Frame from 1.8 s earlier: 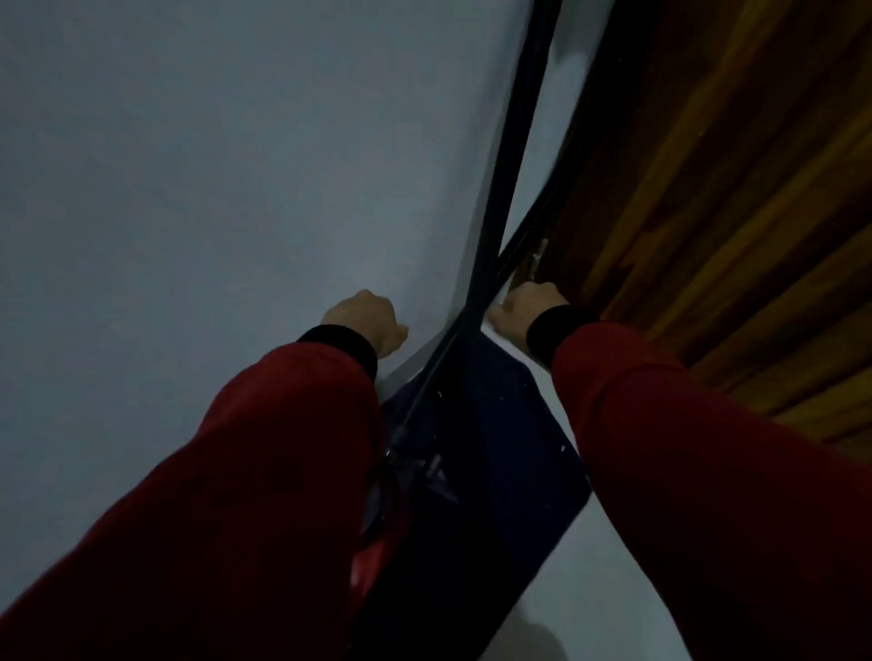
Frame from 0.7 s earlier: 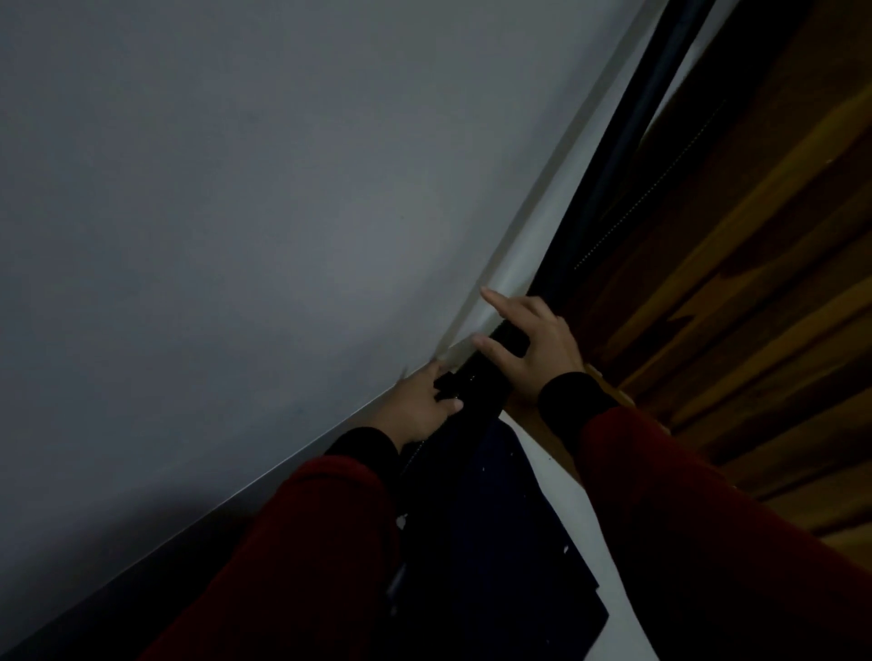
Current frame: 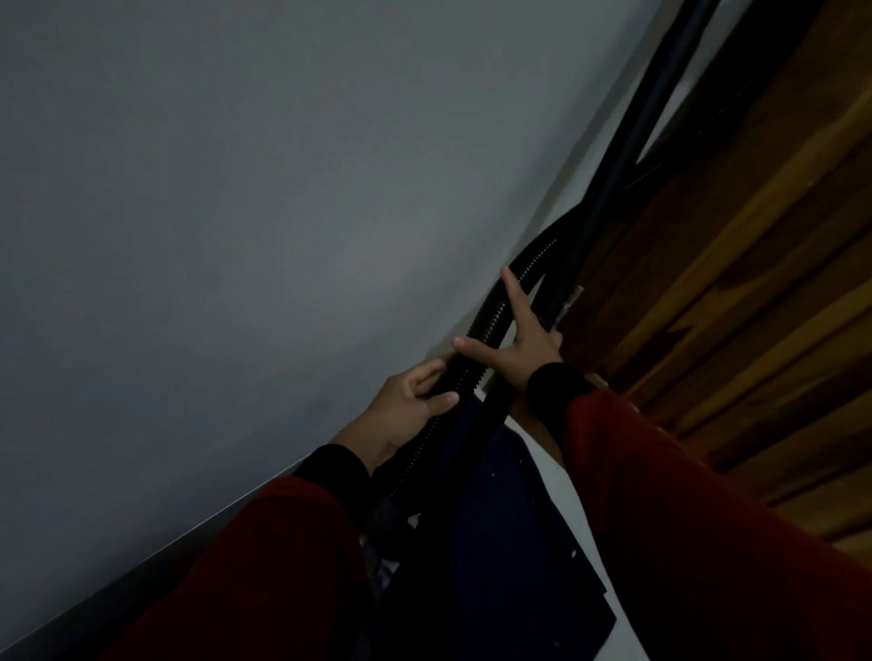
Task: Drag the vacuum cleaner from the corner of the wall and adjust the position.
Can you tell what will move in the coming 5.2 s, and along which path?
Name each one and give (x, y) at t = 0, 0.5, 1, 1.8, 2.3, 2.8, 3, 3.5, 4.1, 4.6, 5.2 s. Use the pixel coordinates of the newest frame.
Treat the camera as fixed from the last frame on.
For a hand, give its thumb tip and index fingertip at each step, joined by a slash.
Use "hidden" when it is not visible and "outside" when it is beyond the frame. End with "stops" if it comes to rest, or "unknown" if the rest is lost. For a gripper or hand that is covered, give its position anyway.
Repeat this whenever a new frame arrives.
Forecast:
red canister vacuum cleaner body: (371, 579) (371, 579) outside hidden hidden hidden hidden hidden hidden hidden hidden
black vacuum wand with hose and floor nozzle: (541, 316) (526, 327) (515, 318) (837, 183) hidden hidden hidden hidden hidden hidden hidden
left hand: (457, 400)/(449, 356) (418, 461)/(416, 430) outside/(311, 579) unknown
right hand: (448, 339)/(500, 264) (446, 379)/(474, 294) (440, 385)/(453, 299) unknown

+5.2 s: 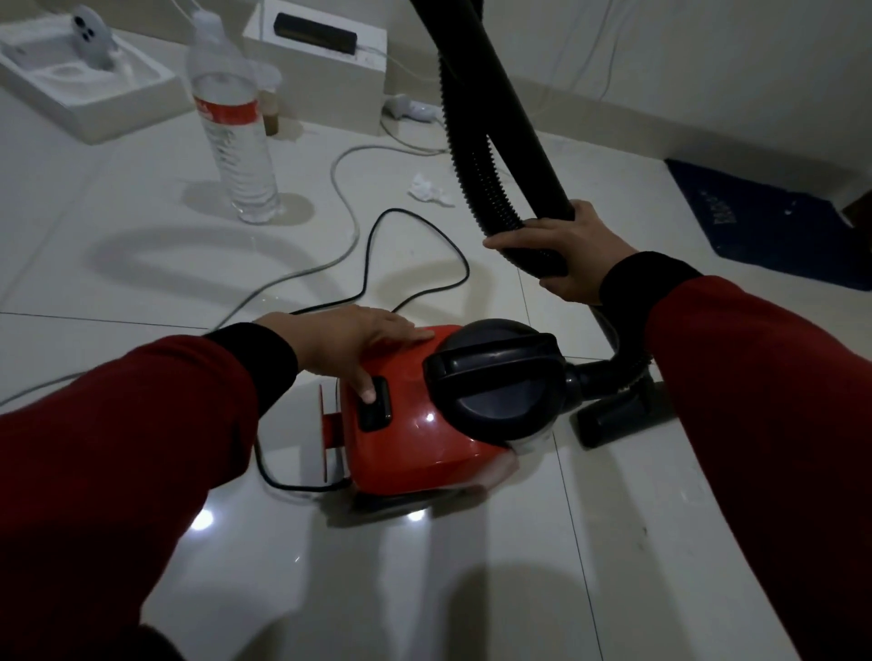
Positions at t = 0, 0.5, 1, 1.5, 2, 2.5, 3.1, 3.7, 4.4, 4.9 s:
black vacuum wand with hose and floor nozzle: (545, 198) (537, 207) (534, 201) (646, 171) (793, 171) (581, 163) (546, 162) (702, 181) outside outside
left hand: (370, 401)/(433, 329) (372, 398)/(432, 324) (468, 154)/(516, 88) (560, 113)/(541, 82) outside/(806, 89) outside/(483, 46) outside/(497, 78) outside/(653, 42) outside outside
right hand: (549, 274)/(489, 237) (541, 280)/(483, 241) (543, 286)/(483, 246) (667, 167)/(678, 210) (731, 160)/(759, 275) (530, 139)/(553, 274) (468, 163)/(548, 282) (611, 217)/(657, 315) outside outside

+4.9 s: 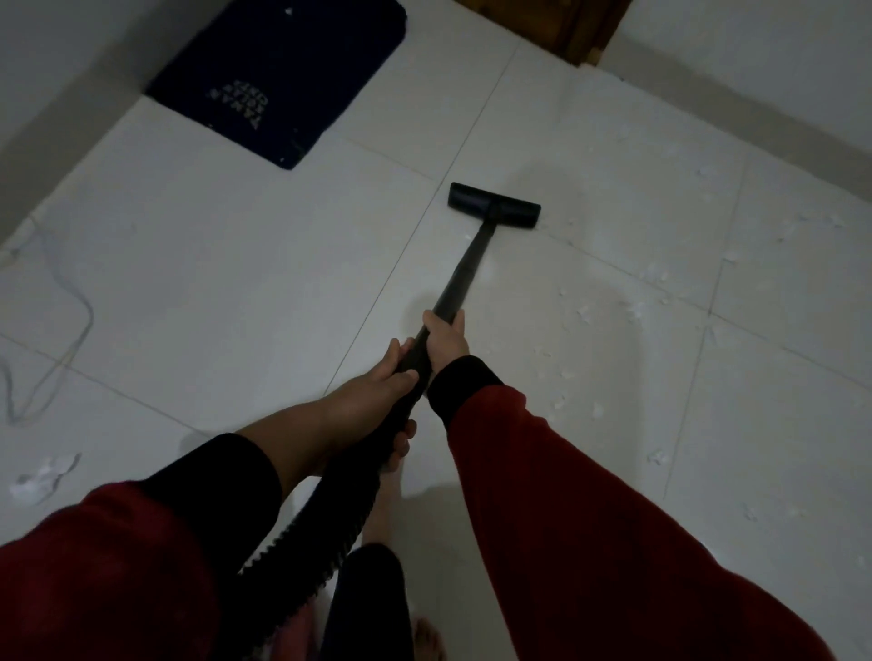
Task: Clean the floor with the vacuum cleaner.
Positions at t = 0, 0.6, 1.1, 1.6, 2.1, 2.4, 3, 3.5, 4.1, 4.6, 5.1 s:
black vacuum wand with hose and floor nozzle: (447, 311) (508, 123) (574, 50) (608, 26) (635, 49) (627, 66) (599, 105) (582, 175) (565, 291) (514, 386) (503, 510)
left hand: (418, 361)/(410, 328) (489, 127)/(470, 133) (572, 58)/(554, 59) (597, 34)/(590, 28) (620, 53)/(613, 54) (614, 68)/(614, 65) (572, 110)/(585, 89) (556, 195)/(566, 180) (536, 340)/(551, 308) (450, 479)/(470, 424) outside/(455, 581)
right hand: (422, 314)/(448, 304) (487, 135)/(500, 144) (552, 73)/(566, 81) (585, 47)/(600, 56) (608, 73)/(627, 83) (603, 88)/(614, 89) (574, 137)/(573, 143) (555, 198)/(559, 201) (536, 301)/(542, 299) (490, 387)/(506, 378) (477, 491)/(490, 468)

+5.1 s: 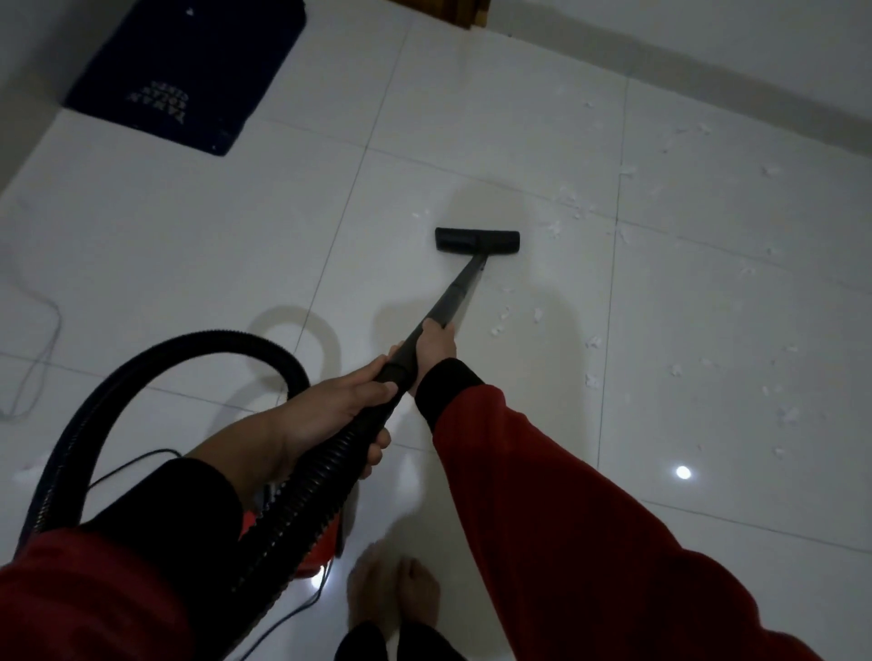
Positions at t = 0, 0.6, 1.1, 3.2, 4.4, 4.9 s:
black vacuum wand with hose and floor nozzle: (439, 318) (421, 423) (360, 541) (416, 522) (582, 302) (552, 215)
left hand: (398, 382)/(405, 345) (359, 529)/(375, 468) outside/(297, 595) (327, 630)/(354, 551) (580, 353)/(562, 319) unknown
right hand: (424, 328)/(436, 321) (407, 422)/(426, 407) (361, 523)/(390, 497) (406, 497)/(430, 484) (546, 311)/(576, 296) (532, 220)/(558, 212)

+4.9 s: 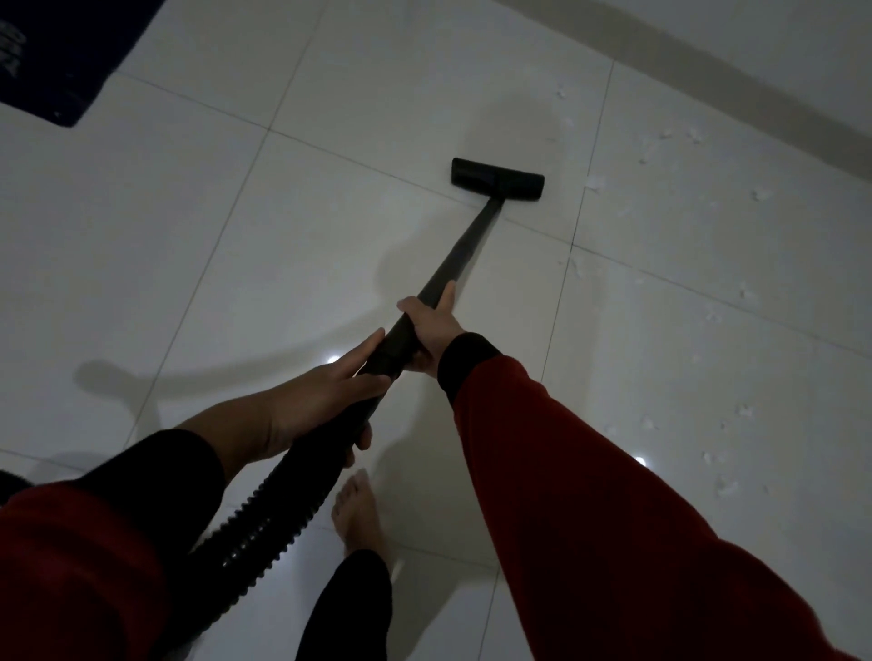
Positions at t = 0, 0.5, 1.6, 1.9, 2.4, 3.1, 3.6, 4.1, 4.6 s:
black vacuum wand with hose and floor nozzle: (433, 293) (480, 178) outside outside (657, 38) (643, 128) (651, 186) (663, 266) (627, 356)
right hand: (396, 305)/(448, 283) (444, 194)/(491, 190) (524, 4)/(553, 32) (557, 14)/(581, 32) (616, 64)/(641, 76) (601, 150)/(626, 157) (606, 202)/(625, 206) (615, 277)/(635, 274) (579, 359)/(604, 348)

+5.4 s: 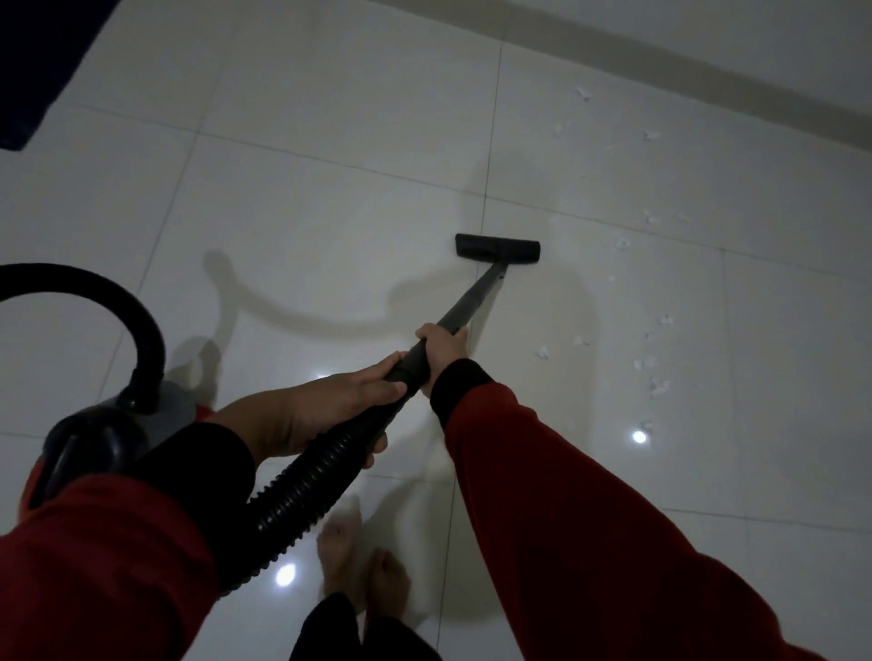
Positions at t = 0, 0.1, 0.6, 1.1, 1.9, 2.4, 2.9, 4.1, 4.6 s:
black vacuum wand with hose and floor nozzle: (448, 326) (452, 338) (426, 427) (365, 516) (312, 608) (222, 632) outside (513, 459) (517, 273)
left hand: (409, 385)/(413, 348) (409, 403)/(416, 362) (382, 529)/(389, 458) (287, 658)/(315, 561) outside/(244, 660) outside outside (481, 549)/(482, 489) (487, 299)/(484, 271)
right hand: (415, 337)/(450, 327) (416, 349)/(449, 337) (377, 431)/(441, 400) (319, 515)/(396, 471) (264, 598)/(357, 550) (185, 604)/(292, 568) (236, 646)/(330, 623) (469, 461)/(491, 438) (482, 284)/(525, 278)

